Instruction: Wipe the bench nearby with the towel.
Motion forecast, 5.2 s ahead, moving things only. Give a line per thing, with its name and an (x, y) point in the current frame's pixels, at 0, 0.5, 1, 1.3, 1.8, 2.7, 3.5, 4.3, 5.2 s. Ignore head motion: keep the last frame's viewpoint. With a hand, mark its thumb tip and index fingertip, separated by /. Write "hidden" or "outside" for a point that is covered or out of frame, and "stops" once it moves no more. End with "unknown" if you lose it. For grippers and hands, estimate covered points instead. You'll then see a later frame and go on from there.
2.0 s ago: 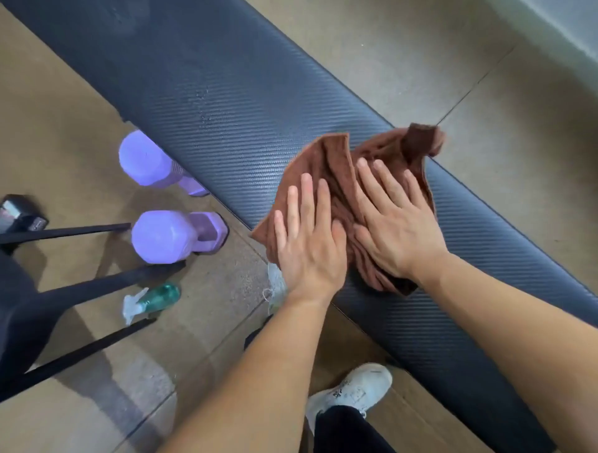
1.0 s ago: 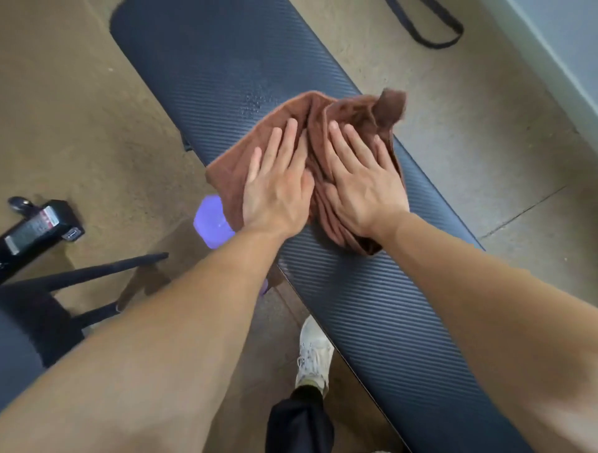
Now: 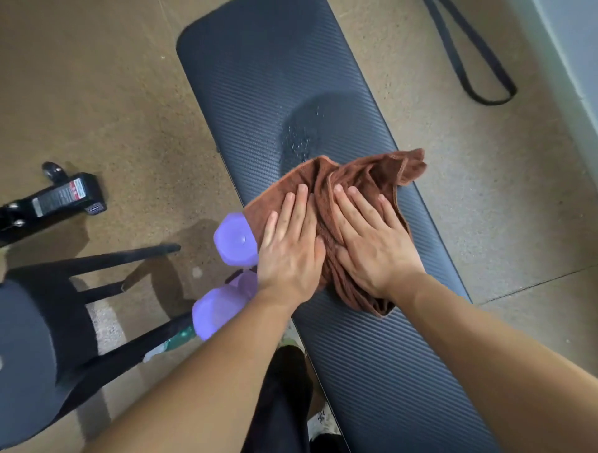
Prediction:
brown towel: (329, 215) (272, 73) (285, 103) (317, 216) (277, 94) (238, 17) (198, 20) (287, 21) (326, 38)
left hand: (312, 238)/(305, 203) (262, 89)/(253, 60) (270, 139)/(266, 111) (290, 241)/(299, 221) (272, 140)/(257, 104) (221, 64)/(217, 36) (185, 15)/(193, 36) (359, 1)/(350, 31) outside/(326, 24)
right hand: (338, 243)/(337, 198) (283, 95)/(281, 52) (295, 148)/(293, 102) (329, 246)/(316, 214) (284, 133)/(278, 94) (245, 58)/(239, 30) outside/(223, 21) (355, 41)/(347, 62) (344, 14)/(345, 20)

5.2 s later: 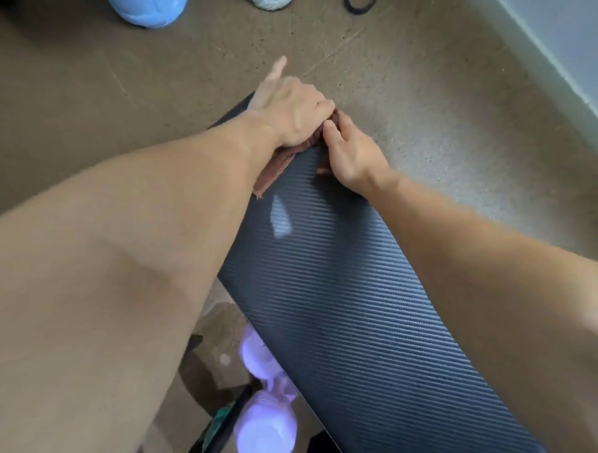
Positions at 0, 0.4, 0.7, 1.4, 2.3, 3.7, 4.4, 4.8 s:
brown towel: (313, 140) (388, 202) (309, 126) (378, 195) (529, 367) outside outside outside
left hand: (326, 100)/(308, 122) (385, 175)/(360, 190) (320, 89)/(306, 102) (377, 170)/(359, 181) (524, 350)/(488, 350) outside outside outside
right hand: (329, 122)/(329, 116) (395, 203)/(388, 221) (328, 114)/(327, 128) (388, 198)/(385, 205) (538, 381)/(533, 395) outside outside outside

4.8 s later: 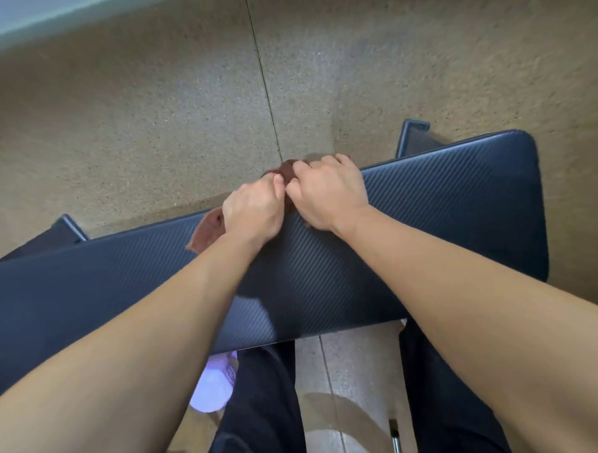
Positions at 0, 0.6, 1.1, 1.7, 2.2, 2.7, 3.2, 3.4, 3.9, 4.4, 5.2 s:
brown towel: (284, 176) (366, 157) (515, 137) (529, 170) (541, 203) (500, 241) (511, 253) (469, 263) (388, 278) (423, 349) (393, 318)
left hand: (277, 175)/(274, 191) (361, 156)/(348, 172) (521, 120)/(498, 129) (550, 145)/(517, 148) (557, 193)/(522, 184) (533, 309)/(517, 297) (482, 289)/(521, 276) (443, 292)/(478, 280) (382, 318)/(415, 303) (390, 373)/(383, 352) (380, 315)/(409, 318)
right hand: (294, 180)/(306, 181) (382, 160)/(383, 163) (525, 145)/(528, 123) (557, 163)/(527, 172) (559, 218)/(530, 221) (480, 307)/(464, 297) (487, 302)/(512, 302) (475, 309)/(484, 305) (404, 322)/(405, 309) (454, 355)/(464, 338) (413, 300)/(406, 307)

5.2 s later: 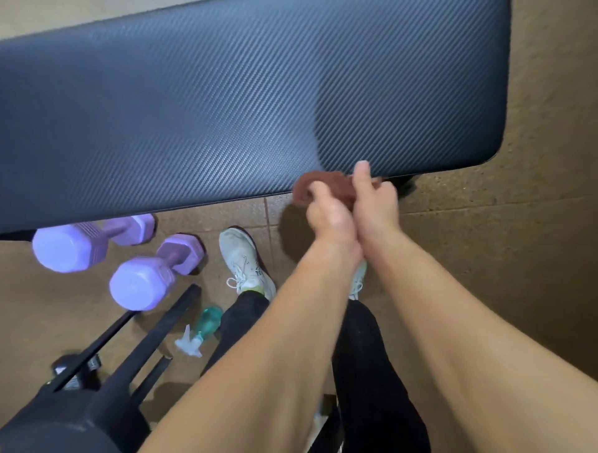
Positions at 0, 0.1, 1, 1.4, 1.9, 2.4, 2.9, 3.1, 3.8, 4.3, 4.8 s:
brown towel: (335, 187) (384, 182) (347, 161) (270, 139) (384, 135) (354, 145) (245, 158) (268, 160) (236, 166) (167, 177) (59, 189)
left hand: (320, 178)/(351, 183) (367, 171)/(395, 176) (274, 200)/(305, 193) (232, 207)/(249, 182) (356, 182)/(366, 159) (326, 196)/(335, 192) (238, 210)/(252, 186) (256, 208)/(270, 186) (231, 208)/(242, 187) (168, 217)/(184, 197) (71, 231)/(88, 209)
right hand: (357, 160)/(352, 185) (414, 160)/(395, 175) (370, 206)/(347, 154) (286, 190)/(246, 175) (398, 177)/(360, 167) (391, 182)/(347, 172) (276, 194)/(240, 188) (306, 188)/(266, 183) (269, 198)/(229, 192) (196, 210)/(158, 200) (95, 225)/(58, 213)

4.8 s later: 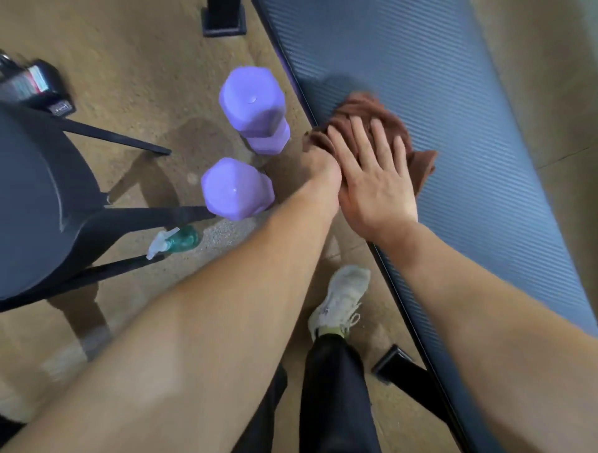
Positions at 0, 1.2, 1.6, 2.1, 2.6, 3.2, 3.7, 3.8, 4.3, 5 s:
brown towel: (364, 133) (318, 7) (319, 37) outside outside outside outside outside outside hidden
left hand: (312, 142)/(332, 147) (256, 11)/(293, 16) (268, 47)/(292, 47) (245, 11)/(263, 32) outside outside outside outside outside unknown
right hand: (338, 177)/(337, 134) (290, 64)/(284, 6) (293, 74)/(286, 29) (281, 32)/outside outside outside outside outside outside unknown

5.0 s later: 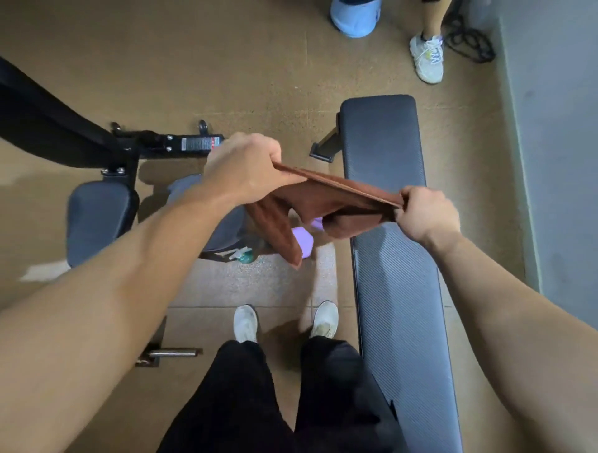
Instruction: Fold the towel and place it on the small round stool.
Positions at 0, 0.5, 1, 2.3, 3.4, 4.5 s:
brown towel: (313, 201) (200, 241) (138, 278) (144, 247) (97, 175) (199, 209)
left hand: (308, 172)/(271, 175) (66, 254)/(74, 250) (98, 250)/(103, 246) (63, 224)/(87, 221) (33, 190)/(45, 184) (158, 217)/(150, 217)
right hand: (402, 207)/(400, 208) (299, 217)/(305, 222) (152, 244)/(157, 247) (206, 250)/(213, 250) (181, 164)/(163, 154) (192, 225)/(194, 212)

